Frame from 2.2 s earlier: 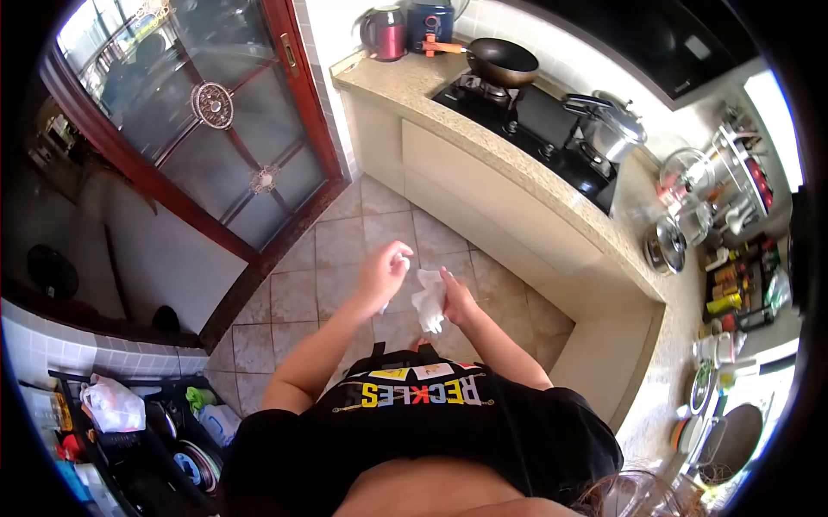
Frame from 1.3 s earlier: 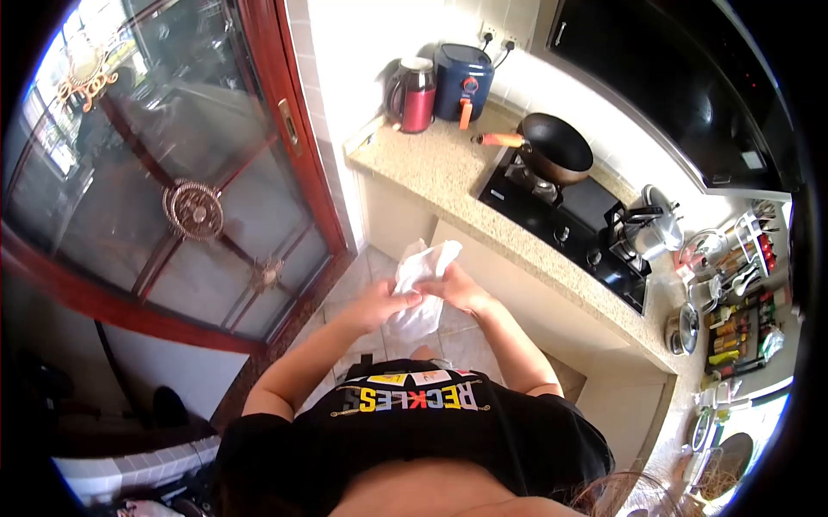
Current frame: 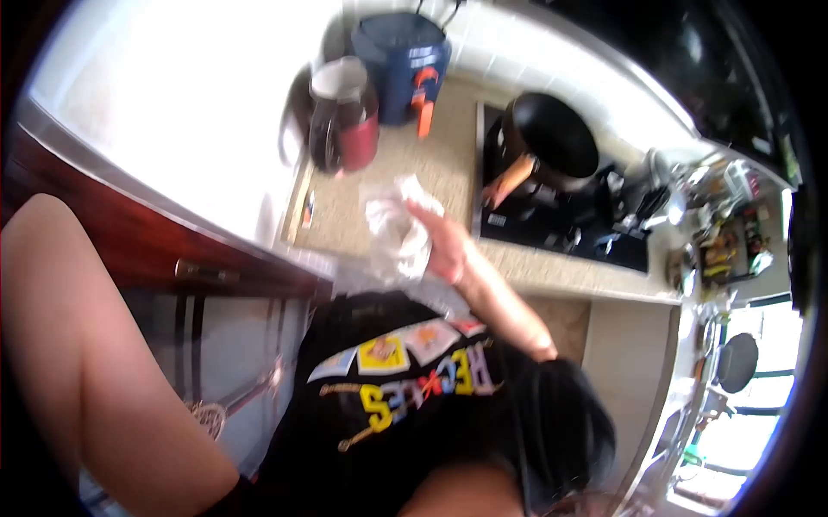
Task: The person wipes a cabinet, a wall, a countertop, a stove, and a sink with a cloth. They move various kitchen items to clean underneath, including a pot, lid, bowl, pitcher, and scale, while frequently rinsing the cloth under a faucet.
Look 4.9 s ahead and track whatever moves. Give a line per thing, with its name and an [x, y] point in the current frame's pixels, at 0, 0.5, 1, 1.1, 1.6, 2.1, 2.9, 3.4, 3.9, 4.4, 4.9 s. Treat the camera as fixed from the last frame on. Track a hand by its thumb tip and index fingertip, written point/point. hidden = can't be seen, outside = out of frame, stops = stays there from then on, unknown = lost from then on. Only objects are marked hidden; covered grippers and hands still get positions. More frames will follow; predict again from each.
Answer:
white cloth: [396, 230] [402, 151] hidden hidden hidden hidden hidden hidden hidden hidden hidden
right hand: [413, 202]/[391, 205] [425, 123]/[410, 119] unknown

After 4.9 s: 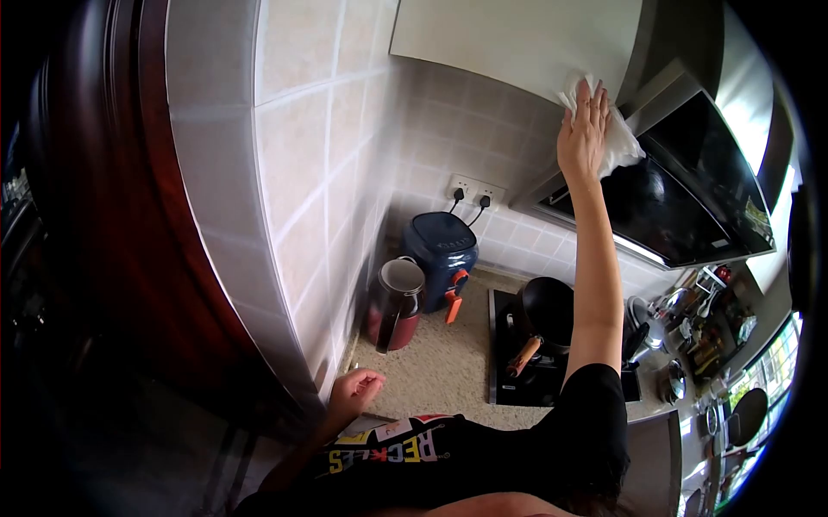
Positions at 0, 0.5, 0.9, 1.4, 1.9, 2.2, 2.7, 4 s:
white cloth: [611, 129] [507, 24] outside outside [452, 27] [373, 57] hidden [345, 120]
left hand: [379, 383]/[383, 381] [421, 351]/[423, 348] [435, 319]/[437, 315] [425, 327]/[429, 324] [402, 388]/[404, 384] [391, 413]/[394, 408] [377, 416]/[380, 413] [383, 428]/[387, 424]
right hand: [569, 107]/[586, 80] [473, 47]/[455, 11] outside outside [385, 10]/outside [314, 106]/[341, 43] unknown

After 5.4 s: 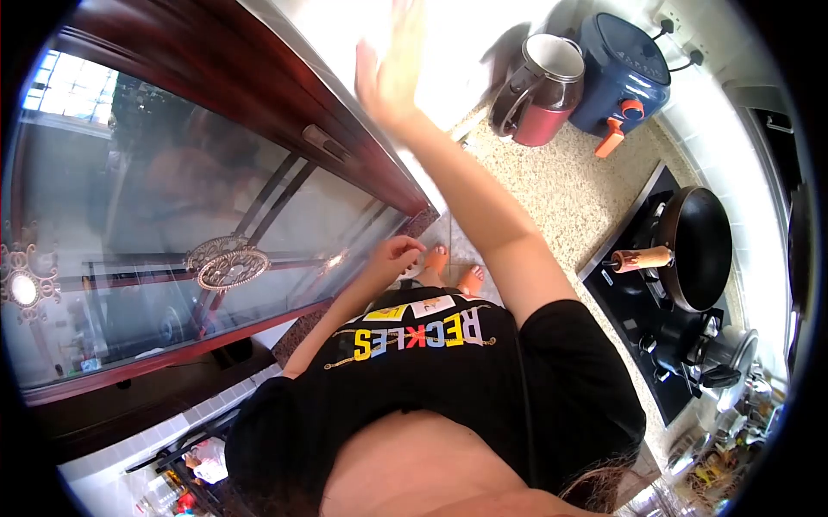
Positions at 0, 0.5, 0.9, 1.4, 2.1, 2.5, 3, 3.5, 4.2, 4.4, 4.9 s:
white cloth: hidden [416, 183] [485, 193] [468, 168] [482, 155] [560, 206] [623, 164] [592, 216] [656, 170] [651, 180] [643, 305]
small lighter: [456, 149] [456, 149] [458, 150] [452, 163] [417, 199] [458, 151] [461, 144] stops
left hand: [417, 253]/[423, 253] [418, 209]/[413, 207] [453, 179]/[454, 156] [445, 178]/[441, 174] [409, 208]/[406, 204] [458, 164]/[458, 165] [461, 173]/[456, 149] [458, 188]/[460, 170] [473, 241]/[478, 241] [488, 246]/[492, 246] [518, 269]/[522, 269]
right hand: [360, 44]/[400, 5] [442, 173]/[432, 170] [510, 189]/[497, 178] [485, 155]/[479, 152] [471, 169]/[488, 150] [537, 206]/[565, 205] [610, 160]/[631, 161] [573, 229]/[598, 219] [646, 175]/[663, 170] [633, 183]/[654, 185] [632, 305]/[650, 312]

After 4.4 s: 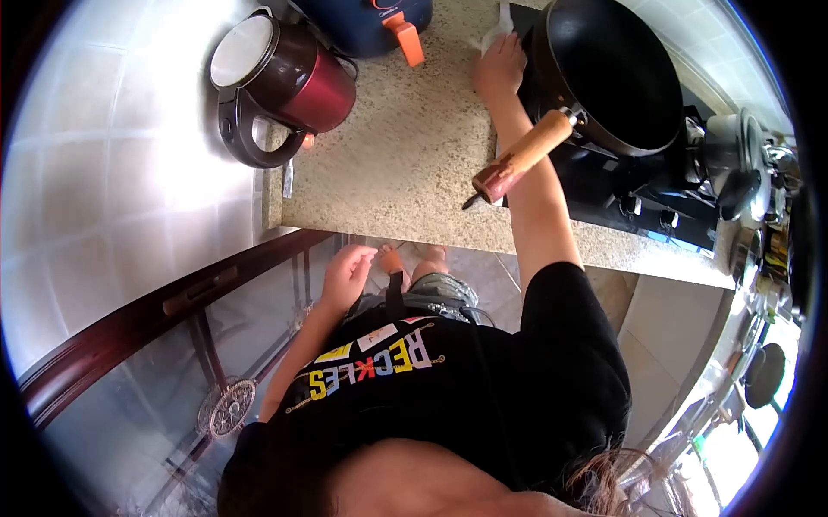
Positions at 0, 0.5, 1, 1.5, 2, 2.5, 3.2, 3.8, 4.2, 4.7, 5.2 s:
white cloth: [498, 34] [594, 173] [474, 191] [627, 231] [691, 231] [648, 146] [669, 87] [671, 195] [713, 233] [696, 254] [721, 256]
left hand: [368, 258]/[373, 253] [405, 265]/[411, 260] [385, 291]/[391, 285] [418, 294]/[423, 288] [558, 298]/[560, 293] [603, 266]/[602, 261] [613, 227]/[615, 224] [653, 260]/[654, 257] [674, 285]/[675, 280] [697, 289]/[698, 286] [734, 287]/[735, 281]
right hand: [480, 54]/[506, 35] [580, 182]/[608, 174] [464, 215]/[485, 187] [613, 244]/[636, 234] [675, 240]/[695, 231] [641, 162]/[650, 141] [658, 89]/[676, 90] [671, 209]/[671, 189] [708, 242]/[719, 233] [688, 266]/[704, 251] [709, 262]/[719, 258]

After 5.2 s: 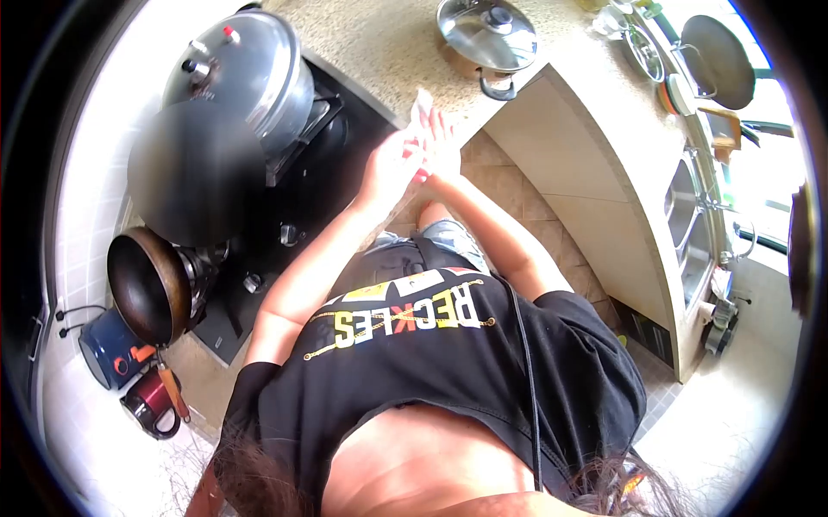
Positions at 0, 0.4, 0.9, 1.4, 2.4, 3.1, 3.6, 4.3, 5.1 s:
white cloth: [423, 110] [442, 117] [464, 127] [521, 31] [307, 0] [312, 31] outside [494, 5] hidden
steel pot with glass lid: [486, 39] [481, 37] [472, 25] [433, 52] [421, 74] [421, 85] [402, 76] [385, 23] [410, 13]
left hand: [420, 156]/[424, 141] [488, 83]/[492, 89] [487, 75]/[495, 72] [446, 121]/[441, 106] [475, 127]/[464, 122] [478, 140]/[466, 133] [447, 138]/[435, 127] [419, 68]/[419, 57] [435, 56]/[426, 49]
right hand: [412, 143]/[424, 115] [438, 152]/[430, 133] [473, 124]/[459, 110] [528, 46]/[525, 23] [286, 7]/outside [333, 32]/[317, 27] [395, 8]/outside [502, 20]/[499, 3] outside

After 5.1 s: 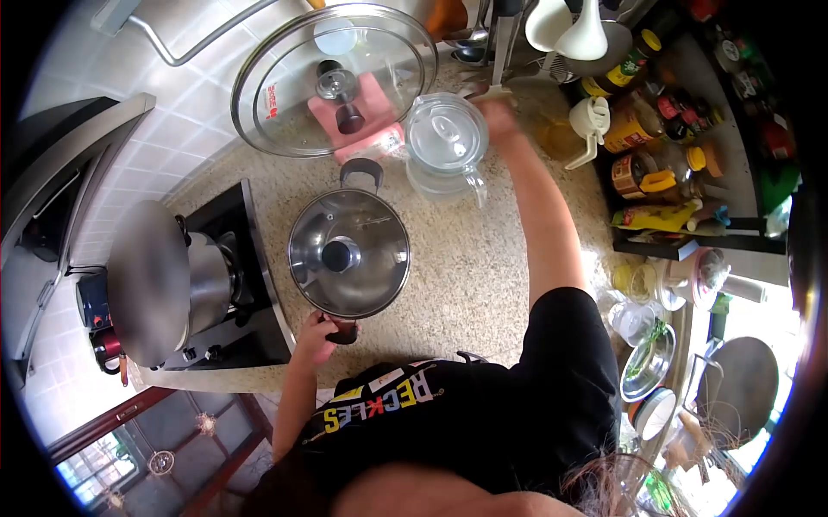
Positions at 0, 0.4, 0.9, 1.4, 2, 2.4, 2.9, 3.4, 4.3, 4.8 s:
white cloth: hidden hidden [561, 187] [568, 353] [524, 304] [605, 393] [566, 429] [564, 436] [662, 305] [620, 393]
steel pot with glass lid: [348, 255] [355, 243] [360, 232] stops
steel bowl with green herbs: [647, 362] [647, 362] [647, 362] [647, 362] [647, 362] [647, 362] [647, 362] [648, 361] [580, 348] [582, 333]
left hand: [334, 330]/[339, 311] [345, 322]/[344, 306] [359, 308]/[371, 295] [348, 337]/[381, 340] [376, 392]/[388, 385] [431, 423]/[437, 415] [545, 436]/[548, 428] [625, 361]/[625, 355] [532, 359]/[535, 356] [535, 341]/[532, 343]
right hand: [476, 106]/[472, 98] [509, 95]/[527, 90] [557, 199]/[575, 184] [563, 359]/[584, 360] [510, 319]/[533, 304] [599, 392]/[608, 388] [554, 434]/[573, 428] [548, 446]/[568, 440] [653, 304]/[668, 299] [609, 400]/[624, 396]

